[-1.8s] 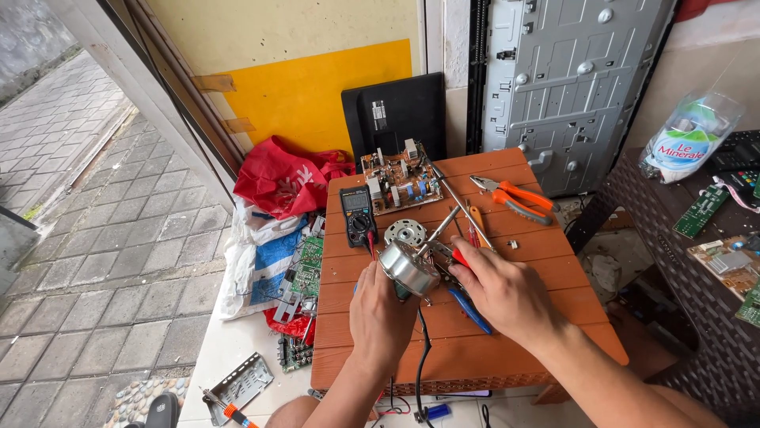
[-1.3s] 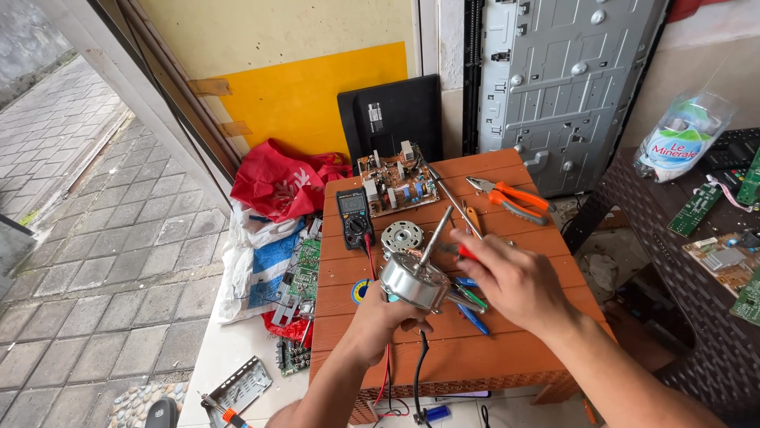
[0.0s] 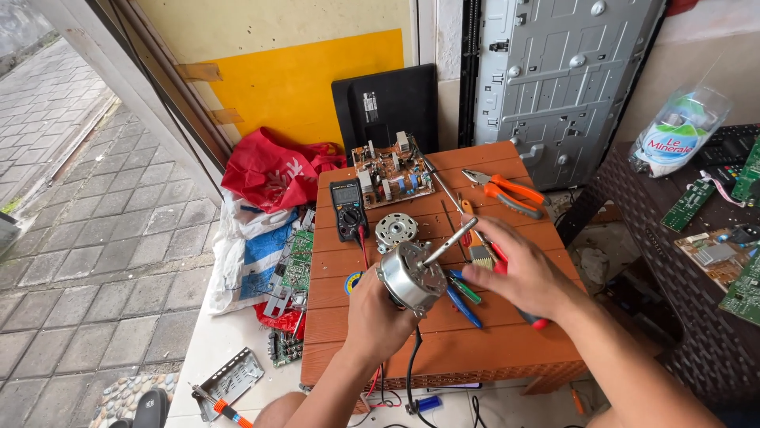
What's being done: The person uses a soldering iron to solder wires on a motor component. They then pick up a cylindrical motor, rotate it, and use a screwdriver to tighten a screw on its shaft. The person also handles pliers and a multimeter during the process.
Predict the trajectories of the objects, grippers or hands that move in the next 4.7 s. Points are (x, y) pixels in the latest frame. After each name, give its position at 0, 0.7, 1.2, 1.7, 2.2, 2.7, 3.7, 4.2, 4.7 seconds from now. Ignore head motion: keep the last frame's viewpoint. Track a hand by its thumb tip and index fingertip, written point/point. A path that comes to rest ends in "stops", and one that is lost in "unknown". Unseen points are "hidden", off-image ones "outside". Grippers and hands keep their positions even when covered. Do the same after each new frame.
silver motor housing: (412, 277) (450, 290) (476, 269) (482, 279) (480, 300) (633, 225) (479, 209) (485, 218) (485, 218)
motor rotor with steel shaft: (394, 289) (423, 304) (422, 300) (419, 309) (407, 328) (393, 306) (376, 258) (381, 252) (385, 257)
left hand: (434, 294)/(415, 261) (451, 316)/(438, 293) (439, 322)/(436, 292) (436, 339)/(439, 309) (414, 368)/(420, 339) (404, 334)/(406, 305) (369, 243)/(388, 254) (395, 251)/(395, 246) (406, 258)/(395, 244)
right hand: (466, 270)/(467, 217) (444, 321)/(442, 244) (470, 299)/(466, 233) (477, 320)/(470, 239) (476, 339)/(463, 255) (673, 295)/(623, 201) (457, 214)/(486, 194) unknown

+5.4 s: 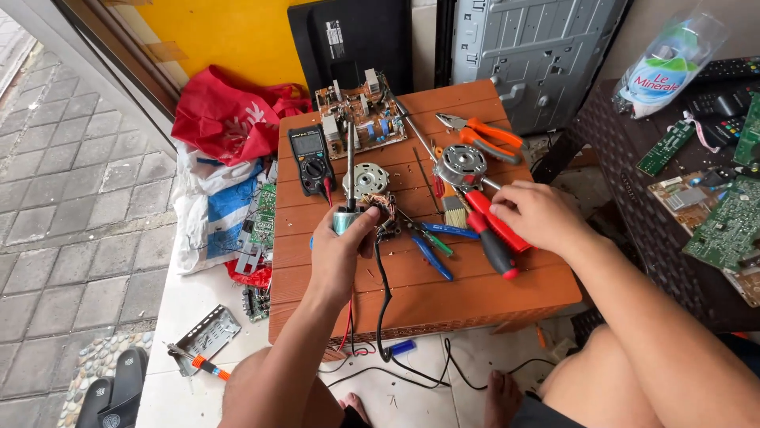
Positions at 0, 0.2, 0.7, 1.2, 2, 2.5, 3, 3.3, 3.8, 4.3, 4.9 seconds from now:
motor rotor with steel shaft: (348, 220) (350, 222) (356, 225) (364, 178) (362, 166) (363, 167) (345, 161) (358, 163) (362, 163) (366, 166) (349, 174)
blue-handled cutting pliers: (433, 243) (433, 243) (432, 240) (445, 163) (392, 120) (411, 113) (383, 77) (382, 89) (418, 133) (421, 124) (349, 83)
left hand: (378, 212)/(371, 220) (372, 212)/(370, 222) (369, 214)/(371, 213) (389, 183)/(380, 175) (390, 172)/(380, 165) (392, 172)/(379, 162) (374, 167)/(353, 167) (387, 172)/(367, 167) (393, 166)/(368, 167) (393, 170)/(373, 170) (378, 180)/(365, 176)
right hand: (497, 209)/(497, 206) (479, 204)/(482, 202) (446, 232)/(453, 224) (459, 146)/(455, 180) (396, 131)/(394, 97) (391, 124)/(397, 120) (388, 103)/(393, 101) (410, 101)/(396, 75) (390, 131)/(397, 136) (386, 116)/(397, 137) (361, 98)/(355, 50)

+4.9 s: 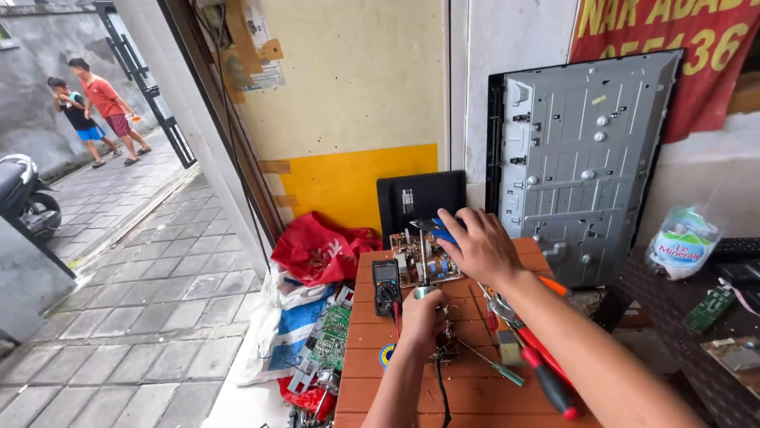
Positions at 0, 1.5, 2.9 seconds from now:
motor rotor with steel shaft: (425, 292) (438, 293) (439, 269)
blue-handled cutting pliers: (438, 229) (481, 338) (481, 338)
orange-handled combination pliers: (551, 285) (522, 278) (472, 249)
left hand: (448, 300)/(437, 295) (431, 283)/(445, 290) (461, 272)/(453, 276)
right hand: (441, 240)/(440, 211) (534, 306)/(538, 281) (469, 237)/(471, 253)

